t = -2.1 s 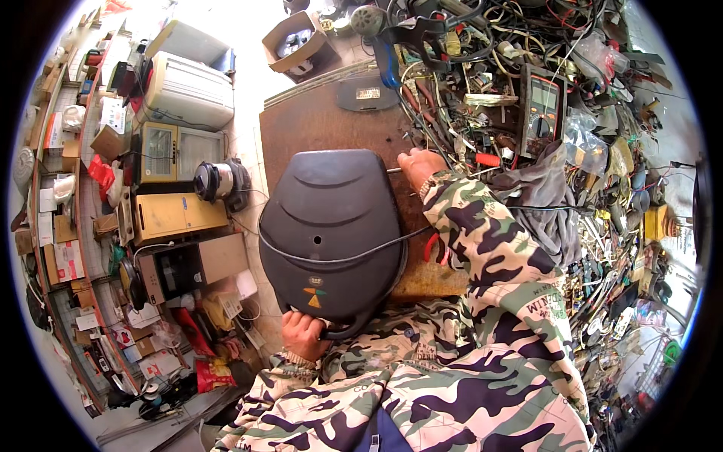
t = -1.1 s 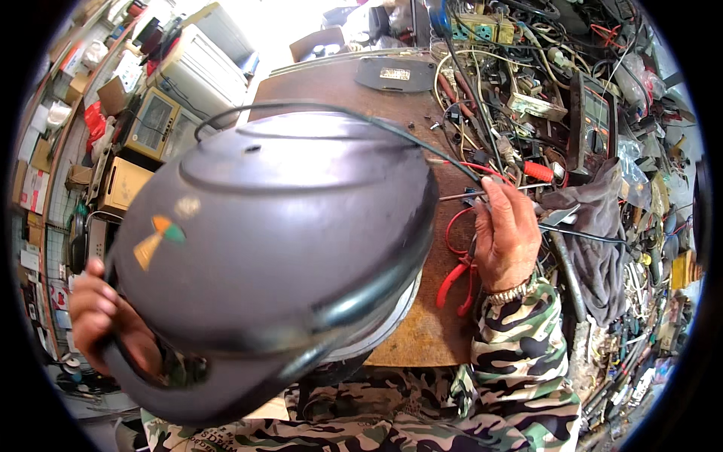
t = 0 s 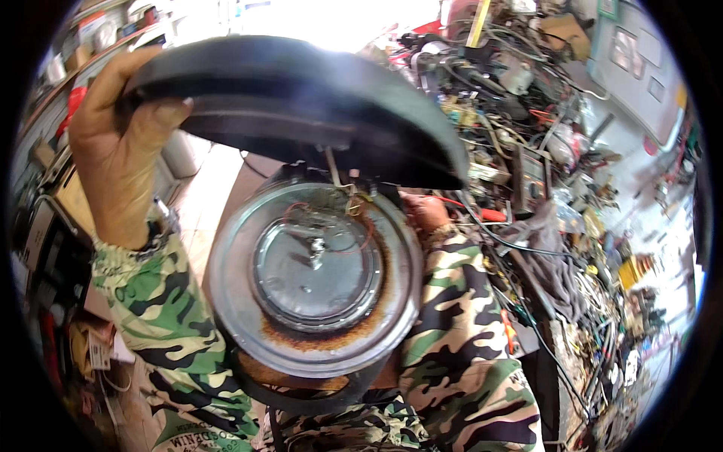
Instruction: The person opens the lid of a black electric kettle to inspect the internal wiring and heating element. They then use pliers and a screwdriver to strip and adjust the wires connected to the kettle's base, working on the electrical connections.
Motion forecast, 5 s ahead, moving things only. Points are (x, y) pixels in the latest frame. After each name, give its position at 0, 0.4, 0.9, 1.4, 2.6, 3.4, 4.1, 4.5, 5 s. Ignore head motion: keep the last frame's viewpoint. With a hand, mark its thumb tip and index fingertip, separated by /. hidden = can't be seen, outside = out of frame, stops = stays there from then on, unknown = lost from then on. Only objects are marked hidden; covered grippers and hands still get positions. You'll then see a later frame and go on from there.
black cooker lid with handle: (299, 107) (287, 102) (292, 98) (297, 101) (275, 102) (318, 97) (325, 98) (288, 95) (304, 91)
left hand: (185, 101)/(168, 56) (161, 101)/(157, 50) (149, 90)/(145, 52) (147, 91)/(145, 58) (187, 82)/(173, 55) (237, 98)/(212, 69) (247, 97)/(214, 66) (248, 92)/(221, 61) (218, 107)/(193, 68)
right hand: (400, 185)/(402, 201) (402, 188)/(398, 198) (397, 187)/(393, 197) (395, 183)/(390, 191) (397, 183)/(396, 200) (387, 183)/(384, 192) (393, 190)/(396, 200) (397, 196)/(389, 189) (387, 195)/(379, 197)

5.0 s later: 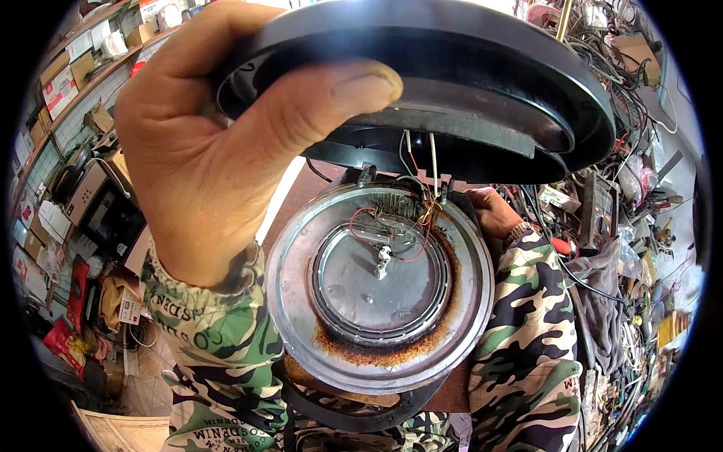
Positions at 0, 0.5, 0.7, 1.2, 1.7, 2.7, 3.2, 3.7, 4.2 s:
black cooker lid with handle: (418, 90) (426, 90) (428, 93) (444, 94) (459, 93) (466, 98) (491, 132) (472, 120) (471, 112)
left hand: (314, 92)/(284, 45) (295, 108)/(273, 56) (307, 105)/(281, 51) (326, 115)/(292, 49) (330, 124)/(308, 33) (341, 130)/(315, 39) (422, 122)/(386, 67) (397, 79)/(365, 58) (406, 82)/(382, 60)
right hand: (463, 210)/(455, 211) (465, 212)/(462, 210) (464, 213)/(463, 211) (467, 209)/(468, 207) (466, 207)/(467, 205) (475, 207)/(485, 210) (506, 234)/(508, 228) (501, 247)/(507, 236) (541, 162)/(535, 151)

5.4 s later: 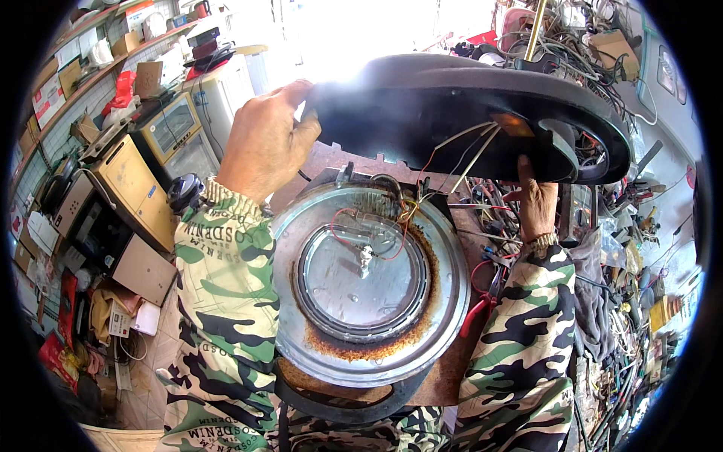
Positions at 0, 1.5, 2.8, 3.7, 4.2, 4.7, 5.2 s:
black cooker lid with handle: (463, 122) (314, 316) (324, 318) (312, 226) (356, 220) (354, 218) (398, 249)
cooker base with round metal heating plate: (364, 285) (364, 285) (420, 264) (397, 306) (409, 318) (407, 326) (407, 326)
left hand: (313, 113)/(315, 93) (222, 342)/(193, 324) (264, 396)/(240, 353) (238, 202)/(254, 196) (297, 159)/(308, 165) (268, 169)/(284, 174) (376, 333)/(402, 309)
right hand: (524, 156)/(520, 152) (407, 258)/(394, 216) (421, 204)/(431, 176) (469, 286)/(489, 288) (476, 358)/(491, 351) (478, 277)/(473, 269) (465, 275)/(465, 270)

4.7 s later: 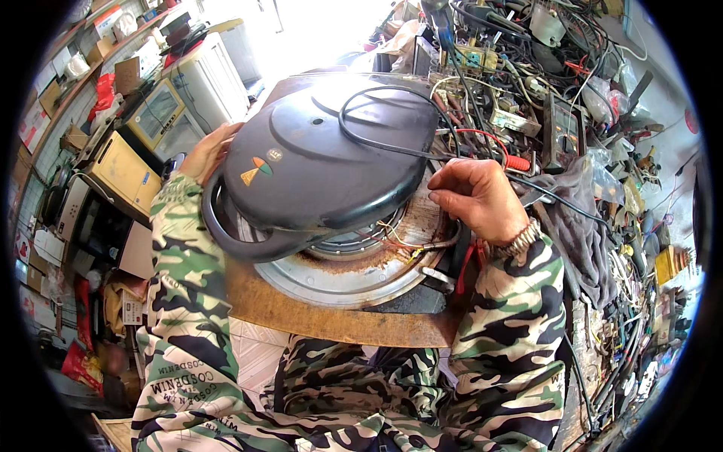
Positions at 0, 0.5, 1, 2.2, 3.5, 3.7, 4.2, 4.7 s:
black cooker lid with handle: (322, 158) (325, 163) (333, 154) (326, 143) (317, 150) stops
thin internal cooker wires: (401, 241) (401, 241) (405, 235) (369, 212) (419, 220) (422, 225) (410, 212) (424, 227)
left hand: (230, 122)/(249, 126) (322, 259)/(333, 226) (312, 244)/(323, 190) (303, 219)/(307, 170) (416, 218)/(431, 165) (422, 223)/(415, 159) (410, 214)/(418, 201) (409, 226)/(415, 213)
right hand: (440, 201)/(435, 192) (427, 199)/(427, 194) (414, 213)/(410, 202) (374, 218)/(372, 207) (409, 225)/(409, 227) (412, 231)/(412, 233) (405, 252)/(407, 247) (419, 240)/(414, 204)

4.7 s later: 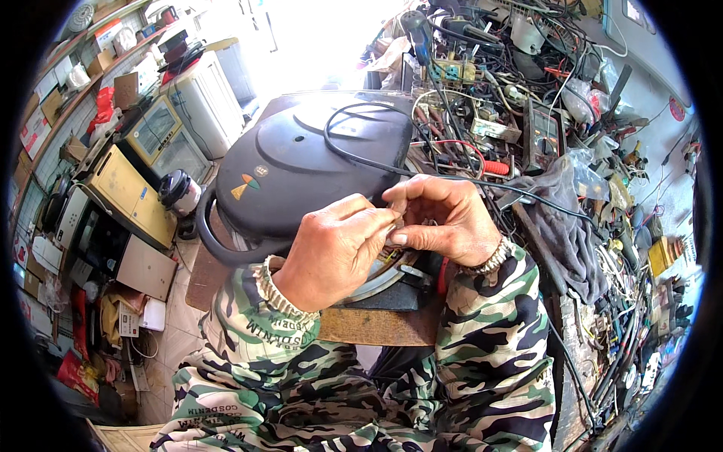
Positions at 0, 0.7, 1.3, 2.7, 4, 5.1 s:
gray cloth rag: (559, 226) (559, 226) (559, 226) (548, 220) (628, 195) (628, 195)
thin internal cooker wires: (395, 224) (360, 223) (361, 227) (391, 245) (370, 241) (378, 238)
small circuit board: hidden hidden (603, 348) (603, 348) (603, 348) (620, 348)
left hand: (385, 226)/(391, 214) (352, 232)/(359, 225) (351, 234)/(353, 226) (377, 247)/(382, 237) (353, 239)/(359, 233) (365, 234)/(369, 232)
right hand: (394, 238)/(388, 206) (374, 229)/(374, 220) (381, 230)/(381, 229) (552, 198)/(571, 195) (520, 439)/(538, 428) (604, 373)/(612, 372)

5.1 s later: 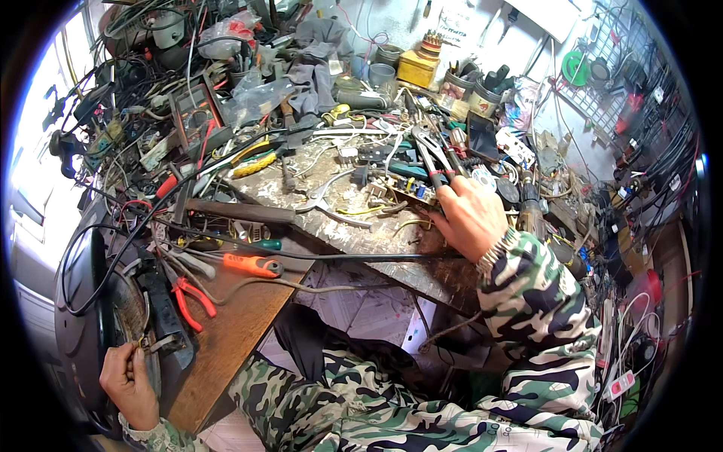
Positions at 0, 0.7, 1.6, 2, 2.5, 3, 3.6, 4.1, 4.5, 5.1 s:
thin internal cooker wires: (140, 344) (143, 341) (138, 348) (137, 356) (144, 342) (113, 349) (122, 339) (136, 345) stops
small circuit board: (413, 190) (362, 155) (362, 155) (362, 155) hidden hidden hidden hidden hidden hidden
left hand: (132, 351)/(132, 348) (135, 357)/(132, 352) (130, 356)/(128, 356) (133, 360)/(131, 356) (141, 352)/(136, 348) (111, 347)/(109, 339) (122, 345)/(117, 329) (143, 349)/(127, 336) (139, 348)/(132, 342) (137, 350)/(133, 347)
right hand: (438, 211)/(447, 201) (414, 183)/(425, 170) (440, 276)/(451, 235) (439, 226)/(442, 222) (408, 188)/(409, 185) (411, 176)/(411, 172) (385, 142)/(386, 139) (141, 304)/(139, 302) (141, 327)/(136, 322) (142, 340)/(137, 337)

